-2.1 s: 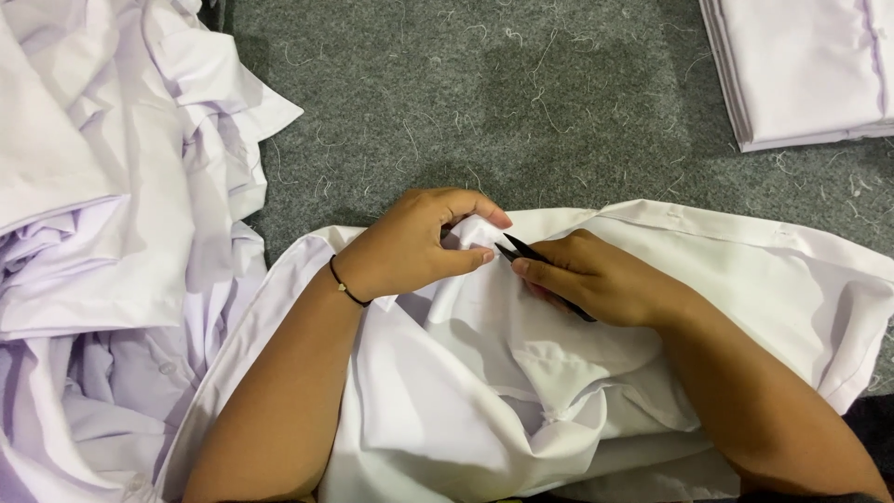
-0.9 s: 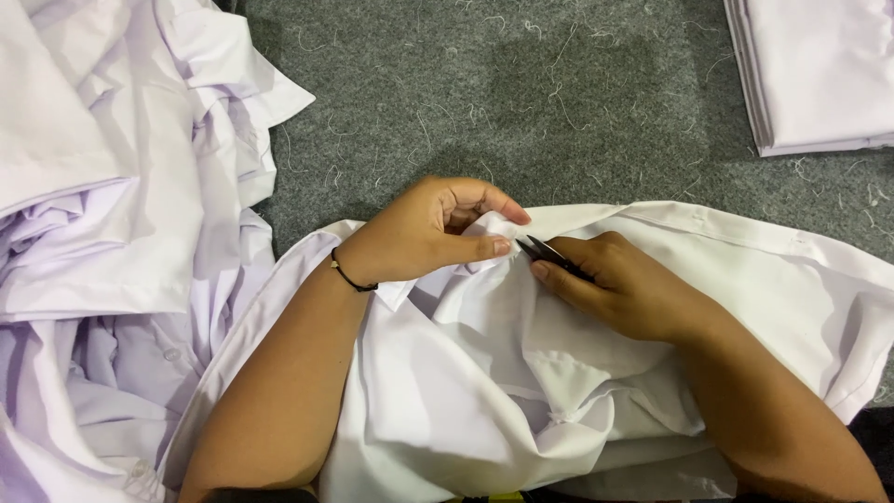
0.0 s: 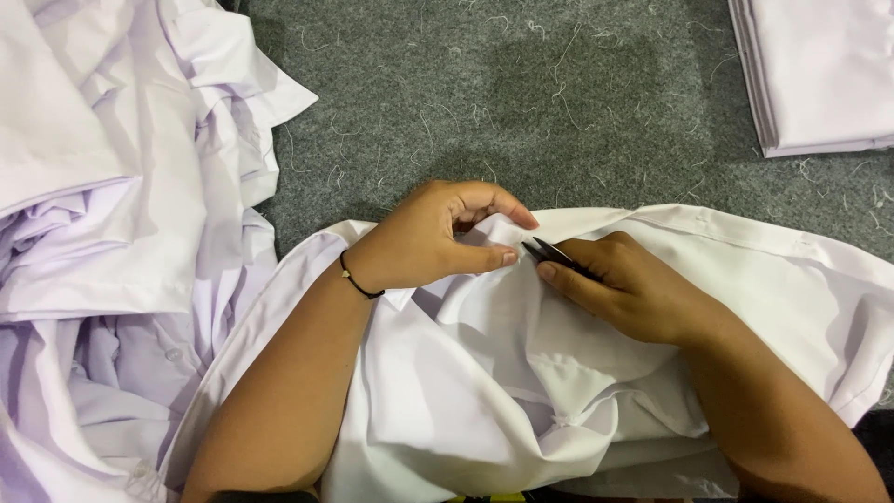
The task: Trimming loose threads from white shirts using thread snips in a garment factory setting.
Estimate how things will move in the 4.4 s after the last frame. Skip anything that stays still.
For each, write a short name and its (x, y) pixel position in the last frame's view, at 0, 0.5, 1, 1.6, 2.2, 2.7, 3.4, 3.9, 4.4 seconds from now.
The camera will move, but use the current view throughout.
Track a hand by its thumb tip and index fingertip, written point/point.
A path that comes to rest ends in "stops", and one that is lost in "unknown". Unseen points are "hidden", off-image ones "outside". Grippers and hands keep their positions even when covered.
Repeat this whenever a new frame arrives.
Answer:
black and pink thread snips: (560, 258) (560, 259) (562, 259) (562, 262) (564, 263) (563, 264) (568, 265) (570, 263) (580, 272)
right hand: (549, 264)/(569, 297) (544, 265)/(565, 288) (546, 265)/(568, 292) (544, 270)/(565, 285) (544, 268)/(562, 278) (546, 269)/(561, 279) (549, 268)/(559, 305) (565, 230)/(559, 292) (578, 236)/(571, 303)

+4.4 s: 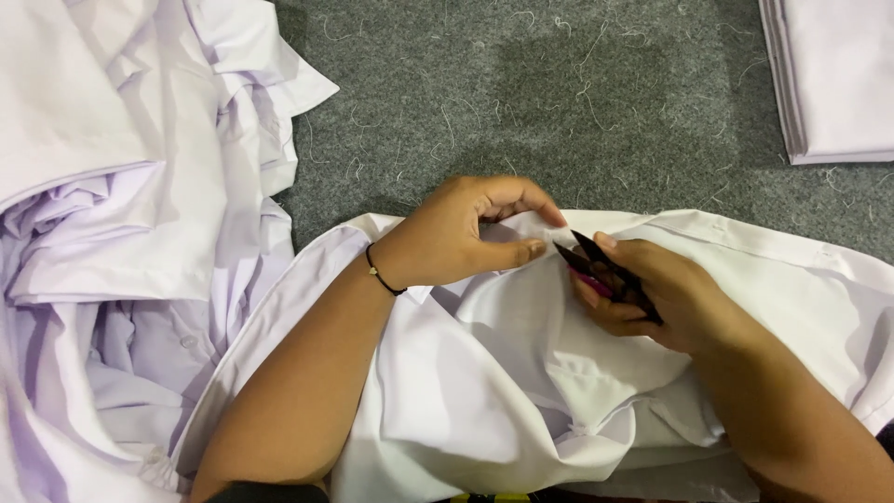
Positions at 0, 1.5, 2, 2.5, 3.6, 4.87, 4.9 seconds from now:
black and pink thread snips: (605, 274) (636, 219) (640, 211) (639, 223) (645, 221) (608, 232) (608, 232)
left hand: (544, 250)/(562, 221) (560, 217)/(557, 216) (562, 255)/(569, 201) (571, 241)/(577, 207) (569, 229)/(548, 193) (548, 211)/(545, 222) (549, 210)/(547, 223)
right hand: (604, 237)/(593, 305) (586, 229)/(616, 231) (596, 224)/(621, 225) (586, 226)/(619, 235) (593, 222)/(622, 231) (588, 239)/(594, 206) (586, 238)/(593, 205)

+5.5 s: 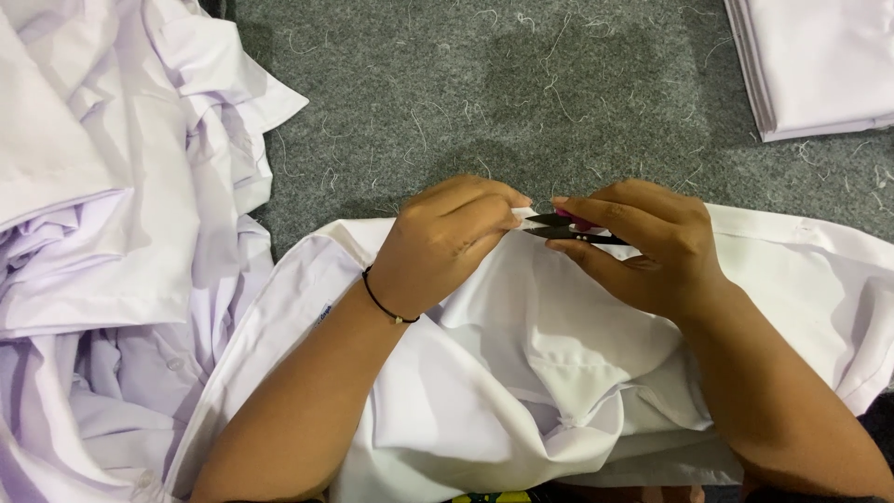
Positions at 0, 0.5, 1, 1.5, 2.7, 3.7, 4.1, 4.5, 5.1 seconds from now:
black and pink thread snips: (571, 228) (569, 228) (574, 227) (589, 225) (618, 199) (596, 217) (596, 215) (597, 218) (585, 247)
left hand: (522, 208)/(519, 224) (522, 207)/(514, 228) (523, 212)/(516, 228) (519, 209)/(511, 224) (512, 211)/(505, 228) (529, 222)/(529, 218) (440, 153)/(466, 105) (518, 222)/(524, 212) (516, 218)/(531, 231)
right hand: (555, 232)/(557, 206) (554, 230)/(556, 208) (555, 230)/(558, 209) (557, 230)/(564, 199) (578, 209)/(583, 184) (566, 215)/(569, 208) (567, 213)/(577, 210) (568, 210)/(581, 208) (554, 249)/(572, 241)

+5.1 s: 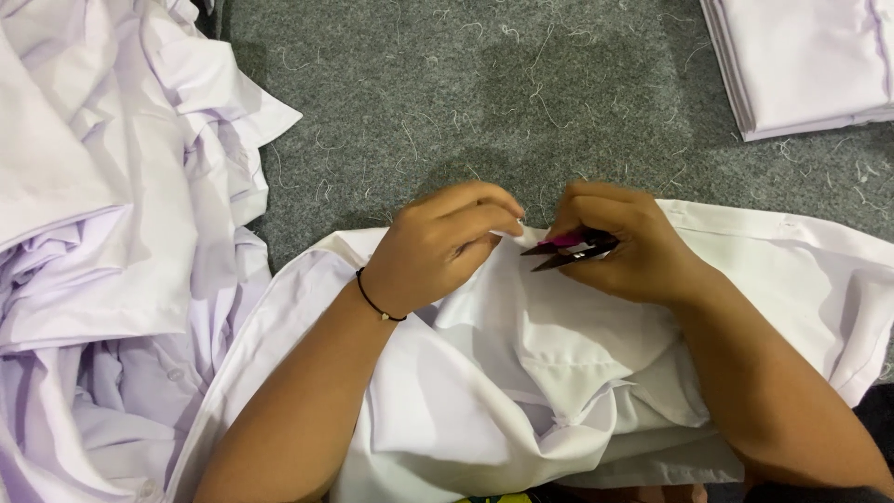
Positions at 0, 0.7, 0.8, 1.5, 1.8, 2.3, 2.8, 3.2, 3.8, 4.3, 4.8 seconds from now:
black and pink thread snips: (570, 247) (574, 245) (573, 243) (571, 240) (573, 238) (578, 236) (574, 242) (572, 241) (573, 240) (574, 239) (584, 229)
left hand: (501, 221)/(516, 234) (503, 223)/(502, 252) (504, 224)/(502, 253) (508, 230)/(505, 249) (511, 235)/(505, 248) (513, 233)/(515, 234) (512, 227)/(510, 239) (512, 223)/(509, 242) (515, 236)/(512, 236) (516, 235)/(511, 238) (513, 228)/(513, 240)
right hand: (541, 251)/(557, 242) (557, 251)/(564, 260) (557, 248)/(567, 258) (555, 244)/(565, 253) (557, 239)/(567, 252) (561, 238)/(570, 248) (555, 242)/(565, 252) (555, 241)/(565, 249) (553, 240)/(559, 243) (556, 237)/(557, 239) (565, 226)/(563, 226)

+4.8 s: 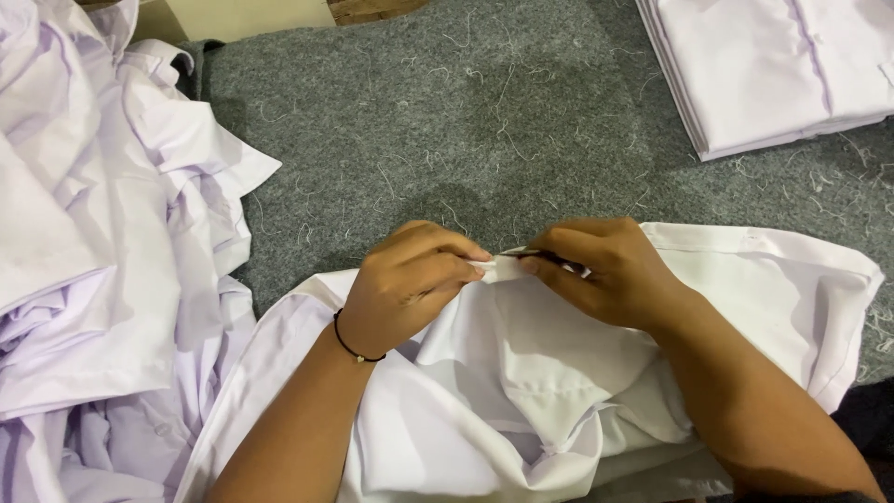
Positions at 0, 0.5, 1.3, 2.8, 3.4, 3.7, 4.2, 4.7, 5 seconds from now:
black and pink thread snips: (549, 260) (531, 269) (528, 273) (531, 270) (532, 277) (529, 288) (529, 278) (542, 267) (534, 264)
left hand: (480, 264)/(480, 276) (482, 270)/(481, 283) (480, 275)/(484, 275) (491, 290)/(485, 267) (490, 301)/(489, 282) (480, 295)/(483, 282) (475, 282)/(485, 270) (481, 291)/(482, 270) (475, 275)/(475, 264)
right hand: (531, 258)/(530, 258) (526, 265)/(525, 263) (526, 267)/(526, 268) (519, 264)/(509, 277) (520, 275)/(508, 286) (511, 306)/(501, 284) (516, 293)/(515, 268) (518, 280)/(518, 254) (517, 277)/(522, 248)

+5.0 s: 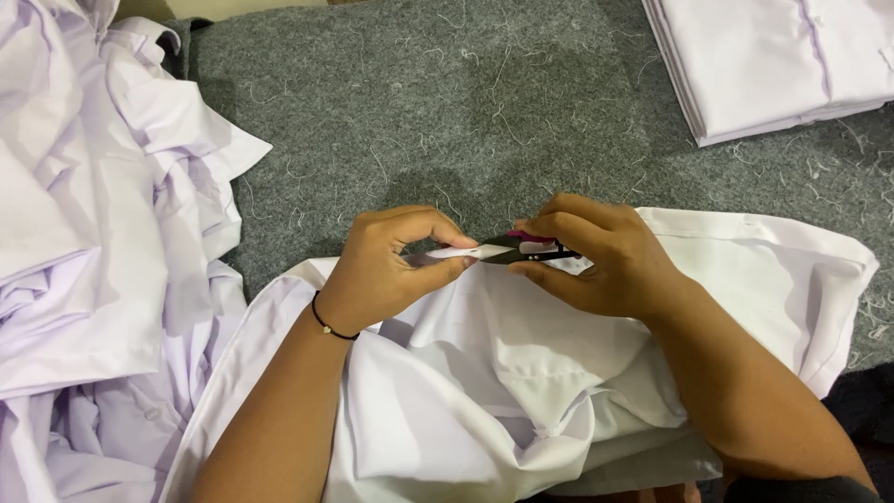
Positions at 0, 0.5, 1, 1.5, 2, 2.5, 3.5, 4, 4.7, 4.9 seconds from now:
black and pink thread snips: (529, 247) (530, 242) (532, 237) (528, 254) (529, 260) (543, 239) (530, 243) (553, 220) (522, 243) (518, 244)
left hand: (470, 258)/(470, 247) (466, 253)/(470, 246) (474, 251)/(471, 242) (473, 249)/(466, 248) (478, 251)/(468, 258) (473, 238)/(467, 224) (495, 264)/(488, 247) (492, 268)/(489, 258) (473, 242)/(464, 241) (474, 245)/(464, 244)
right hand: (512, 261)/(517, 231) (512, 252)/(520, 227) (512, 245)/(520, 222) (508, 257)/(523, 238) (510, 258)/(527, 254) (517, 240)/(535, 228) (506, 243)/(501, 241) (521, 229)/(517, 212) (504, 250)/(507, 226) (499, 252)/(503, 229)

